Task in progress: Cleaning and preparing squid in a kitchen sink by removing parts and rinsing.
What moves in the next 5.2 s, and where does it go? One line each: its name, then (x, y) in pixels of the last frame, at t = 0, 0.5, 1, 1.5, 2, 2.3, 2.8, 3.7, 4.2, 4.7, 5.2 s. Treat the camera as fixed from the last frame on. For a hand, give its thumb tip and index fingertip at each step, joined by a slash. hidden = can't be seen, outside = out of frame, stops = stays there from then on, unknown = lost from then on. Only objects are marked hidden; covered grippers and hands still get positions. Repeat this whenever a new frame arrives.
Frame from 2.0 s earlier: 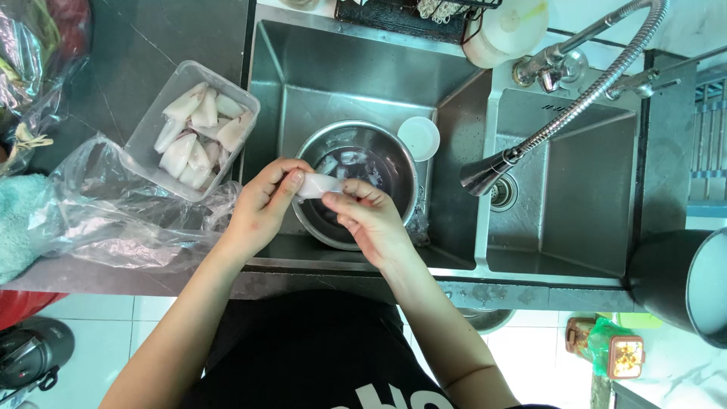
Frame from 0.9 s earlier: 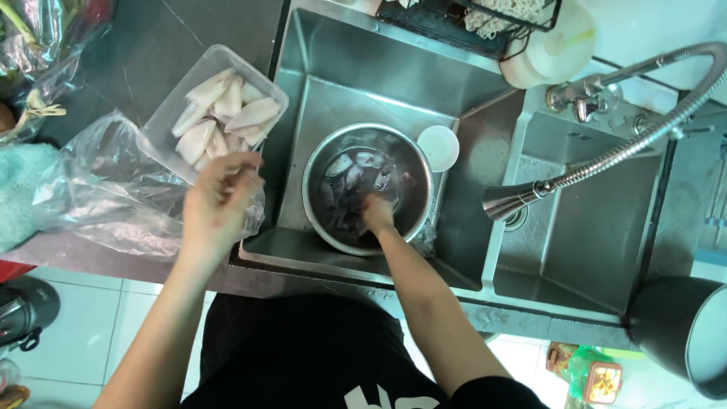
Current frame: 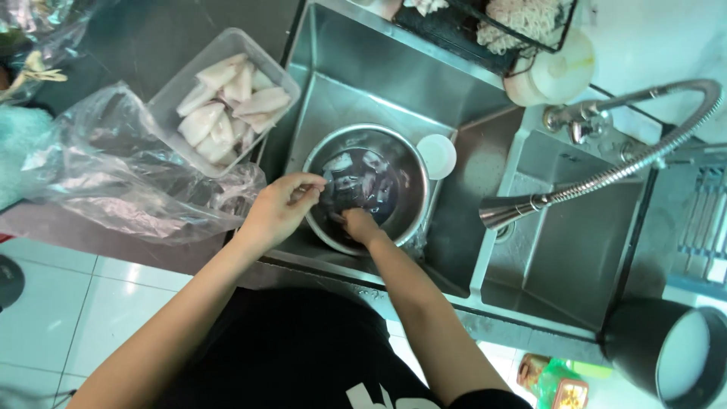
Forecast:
small squid tube with purplish skin: (338, 217) (347, 202) (348, 195) (341, 189) (344, 181) (343, 179) (341, 180) (350, 179) (352, 187) (361, 185) (359, 194)
left hand: (317, 194)/(321, 182) (331, 204)/(336, 192) (330, 203)/(330, 191) (325, 190)/(327, 184) (322, 183)/(324, 180) (326, 181)/(330, 172) (331, 181)/(335, 173) (340, 189)/(339, 173) (339, 188)/(343, 179) (331, 176)/(342, 169) (354, 184)/(351, 179)
right hand: (344, 225)/(342, 221) (343, 211)/(337, 210) (340, 205)/(344, 192) (365, 186)/(354, 181) (354, 182)/(354, 171) (364, 174)/(360, 172) (353, 188)/(349, 172) (357, 187)/(357, 173) (361, 188)/(362, 177) (381, 185)/(382, 173) (379, 187)/(377, 175)

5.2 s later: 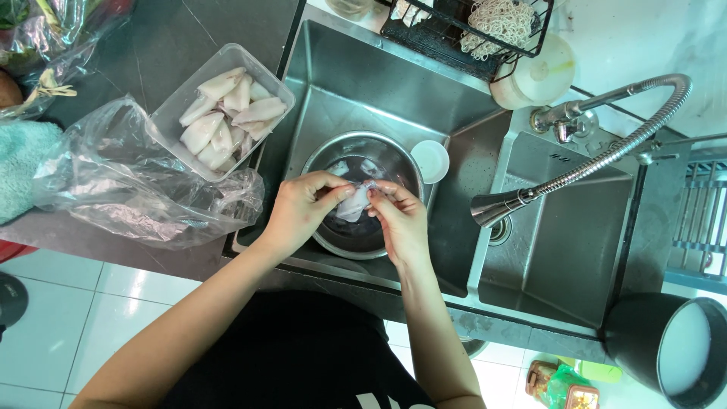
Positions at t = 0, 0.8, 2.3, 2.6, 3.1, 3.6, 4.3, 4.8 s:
small squid tube with purplish skin: (354, 201) (353, 200) (371, 193) (372, 195) (369, 192) (357, 193) (352, 194) (352, 188)
left hand: (348, 191)/(346, 187) (348, 195)/(350, 199) (355, 190)/(345, 159) (350, 200)/(352, 202) (359, 199)/(360, 184) (352, 203)/(349, 191) (342, 190)/(341, 182) (350, 200)/(353, 178)
right hand: (373, 195)/(371, 184) (365, 197)/(363, 179) (389, 195)/(404, 170) (393, 196)/(410, 172) (387, 200)/(399, 173) (360, 207)/(374, 178) (414, 193)/(410, 191) (362, 197)/(363, 189)

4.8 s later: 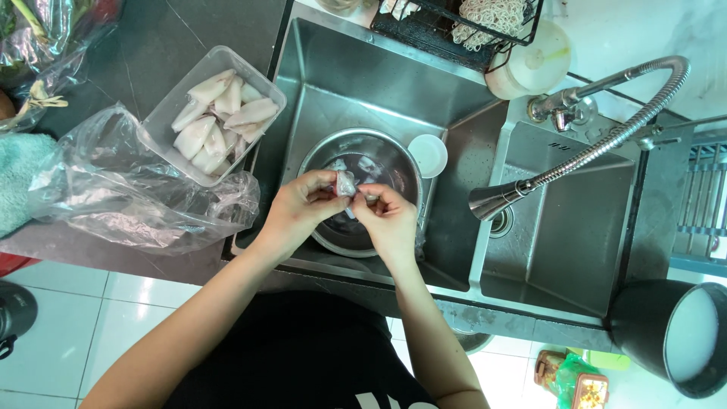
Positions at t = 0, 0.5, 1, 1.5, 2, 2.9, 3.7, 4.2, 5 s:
small squid tube with purplish skin: (346, 190) (344, 191) (346, 191) (340, 182) (336, 176) (343, 195) stops
left hand: (345, 201)/(346, 179) (338, 193)/(336, 183) (335, 185)/(341, 172) (337, 194)/(343, 178) (335, 189)/(336, 189) (340, 208)/(337, 193) stops
right hand: (357, 198)/(358, 190) (353, 197)/(352, 191) (365, 189)/(358, 189) (368, 190)/(361, 192) (342, 202)/(344, 190) (371, 191)/(374, 183) (370, 191)/(363, 184) (358, 194)/(360, 187) (369, 190)/(374, 185)

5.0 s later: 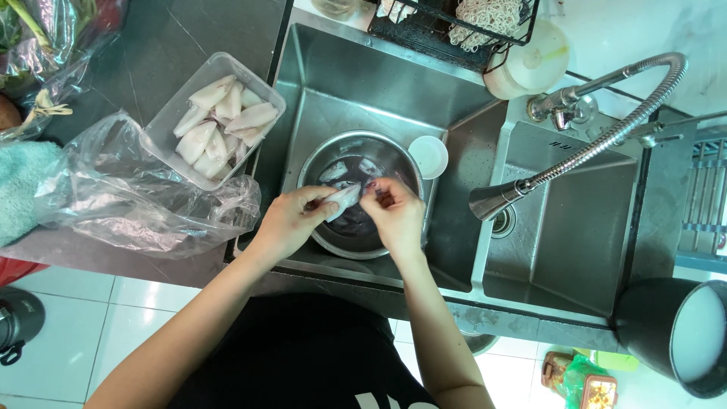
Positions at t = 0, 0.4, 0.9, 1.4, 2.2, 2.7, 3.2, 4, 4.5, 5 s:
small squid tube with purplish skin: (343, 200) (339, 204) (328, 203) (331, 203) (339, 195) (344, 196) (351, 194) (357, 197) (355, 200) (352, 199)
left hand: (336, 207)/(334, 193) (331, 207)/(329, 194) (325, 205)/(322, 197) (333, 207)/(323, 199) (329, 203)/(327, 190) (333, 209)/(335, 184) (333, 205)/(329, 170) (327, 195)/(326, 178) (325, 199)/(325, 187) (341, 204)/(340, 201)
right hand: (368, 192)/(372, 186) (358, 204)/(363, 172) (361, 198)/(364, 173) (354, 202)/(355, 176) (357, 207)/(360, 189) (360, 204)/(365, 181) (357, 204)/(365, 173) (364, 207)/(374, 177) (361, 211)/(373, 178) (368, 210)/(373, 186)

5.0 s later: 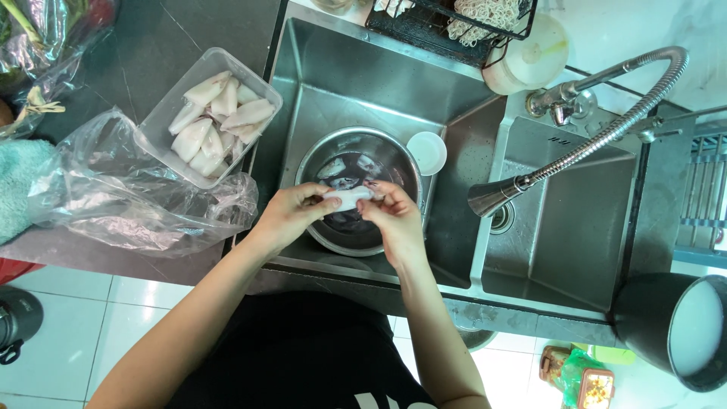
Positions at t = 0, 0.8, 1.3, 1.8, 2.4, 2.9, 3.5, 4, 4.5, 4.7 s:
small squid tube with purplish skin: (348, 198) (337, 196) (339, 197) (333, 197) (335, 197) (333, 201) (324, 196) (209, 130) (151, 118) (151, 118)
left hand: (336, 203)/(335, 200) (327, 199)/(330, 196) (328, 199)/(331, 196) (320, 199)/(325, 200) (321, 201)/(325, 200) (322, 204)/(325, 202) (311, 200)/(311, 195) (210, 155)/(221, 153) (314, 211)/(318, 207) (289, 205)/(288, 196)
right hand: (363, 208)/(369, 184) (368, 190)/(364, 187) (353, 201)/(347, 191) (370, 191)/(363, 185) (361, 195)/(353, 192) (358, 199)/(353, 187) (359, 198)/(356, 196) (370, 196)/(365, 193) (343, 228)/(342, 218) (359, 219)/(357, 202)

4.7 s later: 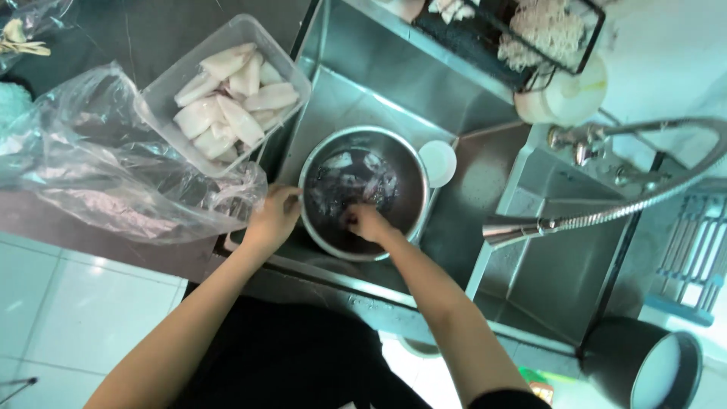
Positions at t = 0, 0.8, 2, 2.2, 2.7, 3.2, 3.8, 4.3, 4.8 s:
small squid piece with grayish skin: hidden (343, 175) (384, 219) (378, 213) (383, 200) (388, 191) (374, 187) (365, 200) (364, 198)
round stainless steel bowl: (365, 193) (369, 172) (363, 202) stops
left hand: (300, 204)/(300, 193) (309, 190)/(311, 179) (368, 230)/(366, 213) (362, 217)/(361, 209) (360, 201)/(362, 195) (359, 195)/(361, 188) (362, 195)/(369, 190) stops
right hand: (362, 221)/(362, 203) (346, 189)/(351, 186) (384, 223)/(389, 215) (394, 215)/(391, 204) (391, 208)/(397, 190) (409, 199)/(410, 180) (412, 194)/(413, 191) (387, 203)/(384, 186) (385, 199)/(385, 183)

